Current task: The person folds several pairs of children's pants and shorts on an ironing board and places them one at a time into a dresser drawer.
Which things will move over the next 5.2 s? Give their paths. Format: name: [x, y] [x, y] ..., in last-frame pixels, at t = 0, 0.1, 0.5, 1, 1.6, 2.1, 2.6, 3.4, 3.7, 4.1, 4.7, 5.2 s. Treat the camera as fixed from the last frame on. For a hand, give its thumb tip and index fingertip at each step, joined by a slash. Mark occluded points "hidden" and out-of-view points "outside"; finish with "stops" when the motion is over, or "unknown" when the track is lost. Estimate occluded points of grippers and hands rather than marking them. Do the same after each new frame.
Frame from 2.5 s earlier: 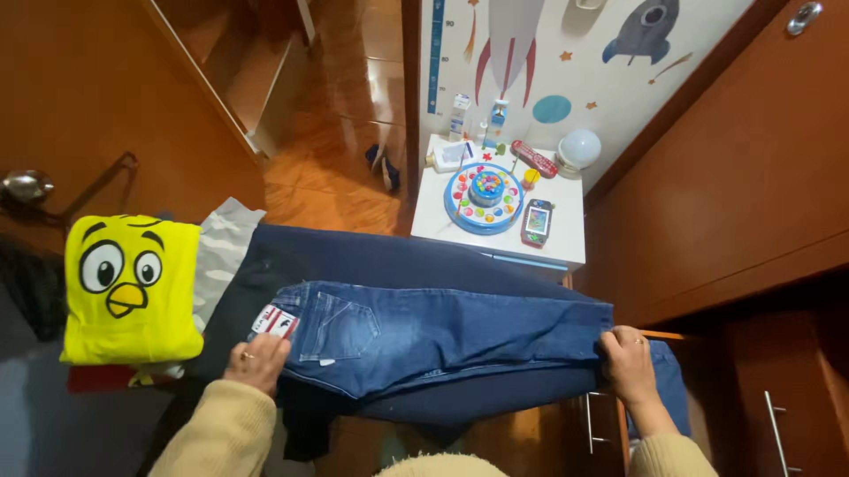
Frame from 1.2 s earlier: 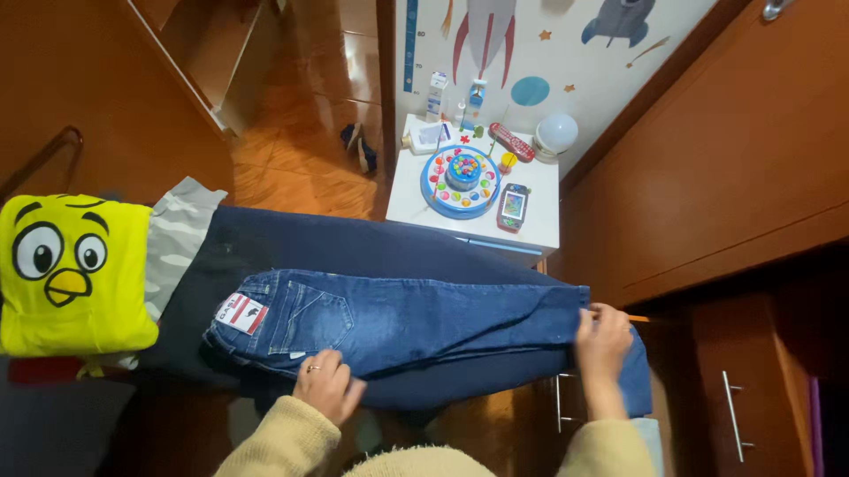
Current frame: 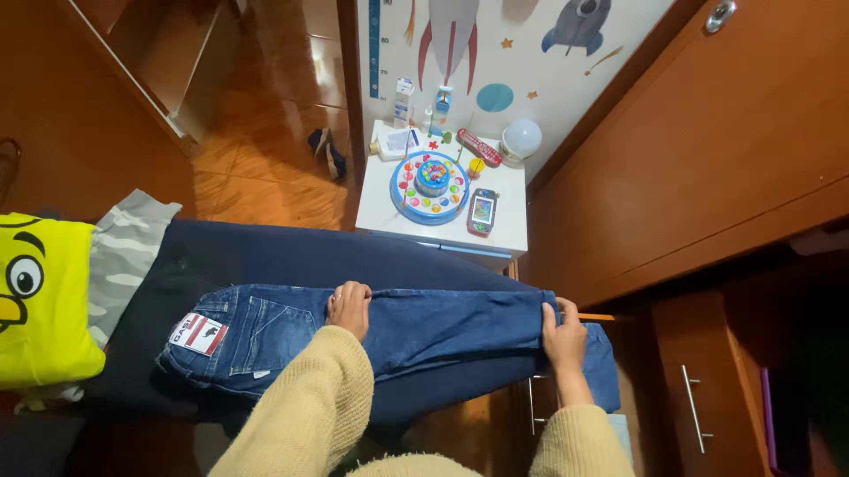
blue denim jeans: [378, 334] [376, 331] [357, 331] [360, 332] [361, 337] [316, 335] [316, 334] [316, 335] [314, 334] [307, 337] [312, 337] [392, 295]
left hand: [370, 299]/[368, 296] [364, 297]/[363, 289] [427, 349]/[406, 301] [459, 379]/[451, 334] [447, 350]/[450, 352] [396, 315]/[393, 315] [375, 324]/[358, 312] [403, 318]/[411, 312] [374, 345]/[366, 341] [308, 346]/[335, 348] [336, 336]/[290, 310] [350, 302]/[333, 284]
right hand: [546, 304]/[555, 300] [546, 310]/[570, 294] [472, 335]/[489, 302] [525, 329]/[545, 328] [541, 310]/[553, 315] [406, 358]/[405, 328] [450, 361]/[437, 315] [427, 321]/[423, 303] [409, 331]/[402, 305] [345, 358]/[336, 326] [346, 346]/[349, 326] [393, 367]/[362, 363]

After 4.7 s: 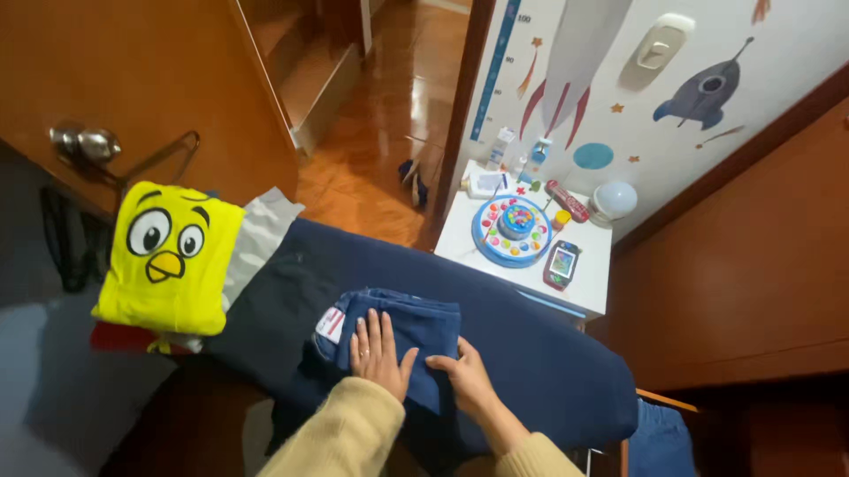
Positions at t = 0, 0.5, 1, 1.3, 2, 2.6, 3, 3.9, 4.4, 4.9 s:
blue denim jeans: [398, 344] [482, 323] [469, 332] [470, 333] [473, 332] [470, 332] [474, 337] outside outside outside
left hand: [418, 350]/[384, 315] [438, 321]/[421, 301] [440, 343]/[422, 333] [430, 333]/[427, 347] [439, 358]/[426, 338] [462, 358]/[423, 322] [453, 345]/[435, 337] [632, 465]/[622, 448] outside/[653, 455] [722, 450]/[687, 427]
right hand: [428, 361]/[433, 343] [473, 393]/[444, 381] [521, 357]/[530, 344] [517, 344]/[516, 348] [513, 362]/[522, 341] [477, 371]/[498, 337] [494, 372]/[512, 349] outside outside outside

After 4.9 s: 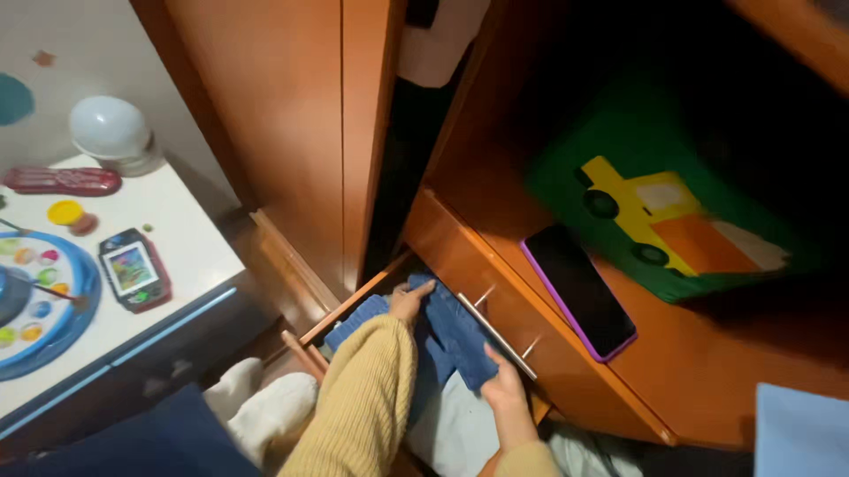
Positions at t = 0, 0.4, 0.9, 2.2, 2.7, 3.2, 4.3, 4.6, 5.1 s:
left hand: [433, 286]/[407, 286] [425, 366]/[400, 312] [444, 406]/[431, 385] outside outside unknown
right hand: [483, 346]/[481, 340] [468, 343]/[468, 335] [475, 364]/[500, 364] outside outside unknown

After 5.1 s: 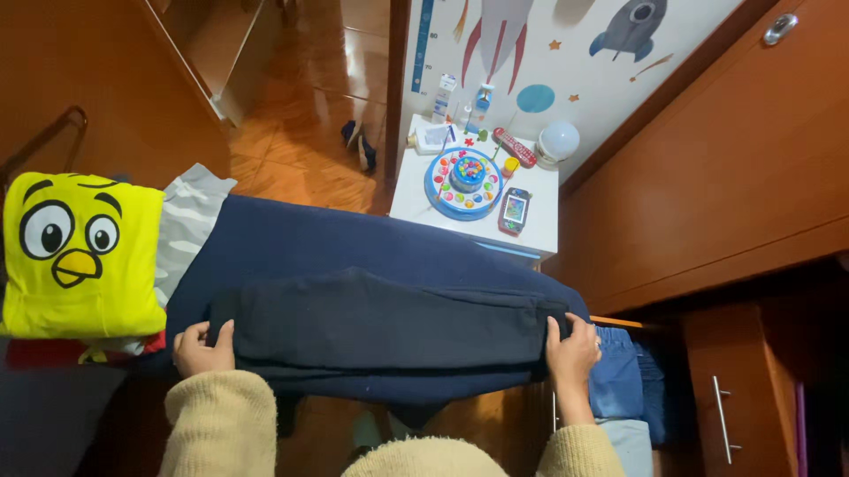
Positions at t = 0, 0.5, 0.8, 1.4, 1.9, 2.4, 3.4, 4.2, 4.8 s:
black Super Mario sweatpants: [387, 322] [388, 322] [391, 326] [392, 328] [392, 329] [401, 327] [375, 301] [365, 300] [343, 291]
left hand: [235, 324]/[211, 325] [226, 320]/[210, 335] [236, 336]/[213, 332] [337, 324]/[314, 307] [264, 341]/[215, 323] [230, 316]/[221, 332] [257, 341]/[229, 339] [318, 280]/[303, 260] [262, 262]/[253, 251]
right hand: [551, 318]/[567, 317] [563, 308]/[568, 307] [564, 305]/[574, 306] [469, 315]/[471, 299] [522, 335]/[546, 304] [558, 308]/[572, 285] [540, 328]/[563, 314] [415, 251]/[422, 250] [417, 191]/[418, 209]

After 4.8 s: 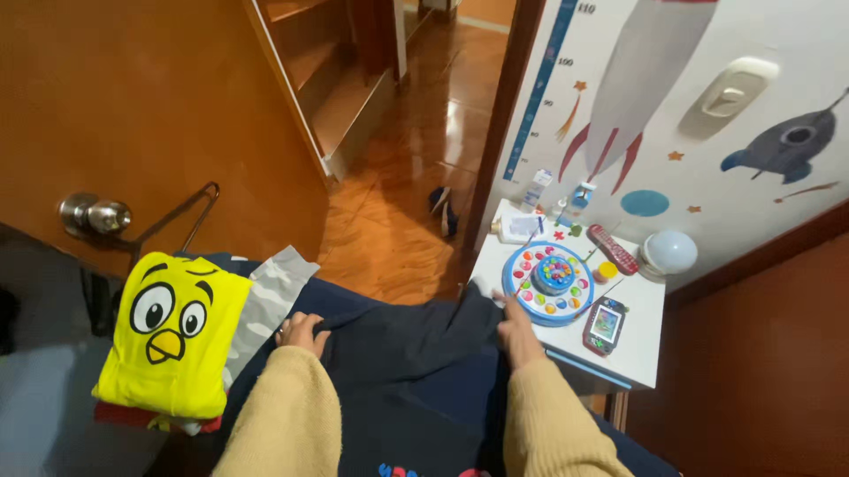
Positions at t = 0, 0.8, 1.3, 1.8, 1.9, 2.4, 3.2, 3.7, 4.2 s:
black Super Mario sweatpants: [398, 378] [445, 428] [451, 445] [446, 450] [446, 451] [442, 455] [444, 449] [447, 437] [447, 432]
left hand: [328, 332]/[322, 319] [277, 366]/[273, 353] [275, 456]/[282, 444] [281, 421]/[267, 423] [278, 424]/[264, 421] [271, 426]/[254, 420] [313, 397]/[306, 356] [272, 387]/[291, 352] [272, 424]/[280, 403]
right hand: [493, 287]/[491, 302] [675, 377]/[687, 366] outside outside outside outside outside/[623, 445] outside/[680, 460] outside

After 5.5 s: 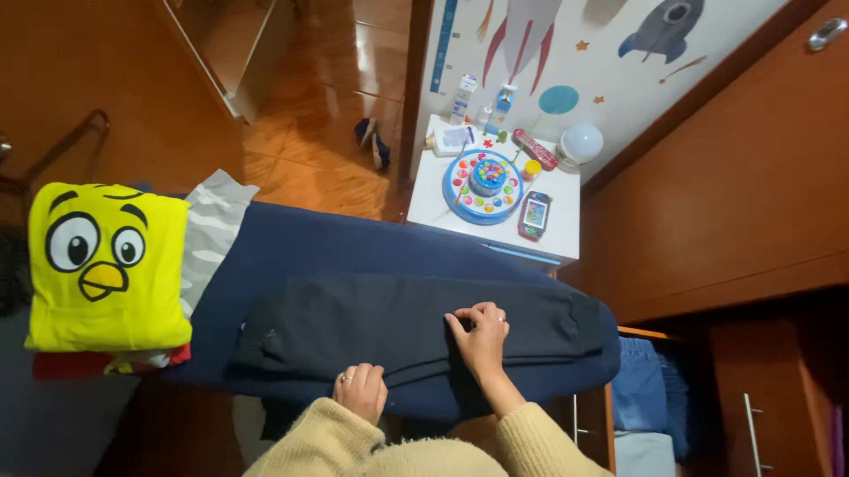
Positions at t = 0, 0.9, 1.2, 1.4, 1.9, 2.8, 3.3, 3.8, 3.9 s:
left hand: [378, 377]/[381, 374] [375, 383]/[380, 374] [373, 380]/[381, 374] [376, 382]/[381, 374] [376, 374]/[369, 378] [379, 377]/[375, 379] [383, 390]/[377, 392] [275, 330]/[250, 335] [265, 332]/[250, 341]
right hand: [451, 317]/[457, 318] [447, 318]/[464, 303] [450, 314]/[458, 302] [504, 280]/[520, 272] [495, 318]/[493, 318] [577, 351]/[565, 333] [579, 355]/[570, 339] [573, 329]/[606, 329] [575, 329]/[606, 328]

